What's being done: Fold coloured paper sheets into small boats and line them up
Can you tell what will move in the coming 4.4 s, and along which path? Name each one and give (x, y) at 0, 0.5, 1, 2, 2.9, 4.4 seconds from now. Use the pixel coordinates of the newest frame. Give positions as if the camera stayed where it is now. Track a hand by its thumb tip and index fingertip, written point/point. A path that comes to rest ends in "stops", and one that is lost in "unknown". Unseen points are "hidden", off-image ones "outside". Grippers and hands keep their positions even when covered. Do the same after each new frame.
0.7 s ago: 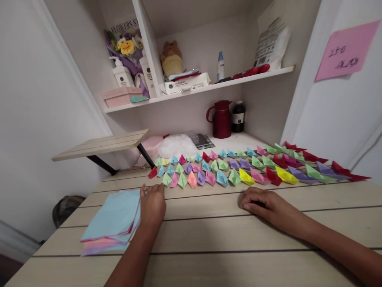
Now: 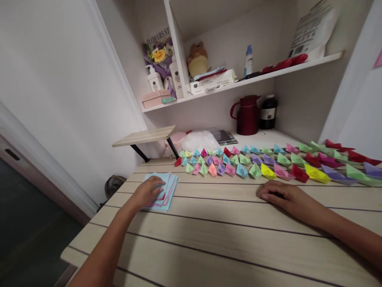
light blue paper sheet: (155, 187) (152, 186) (152, 185) (152, 186) (152, 186) (148, 190)
left hand: (160, 187)/(165, 183) (160, 198)/(164, 187) (159, 194)/(162, 188) (158, 197)/(161, 190) (157, 197)/(161, 190) (167, 191)/(166, 182)

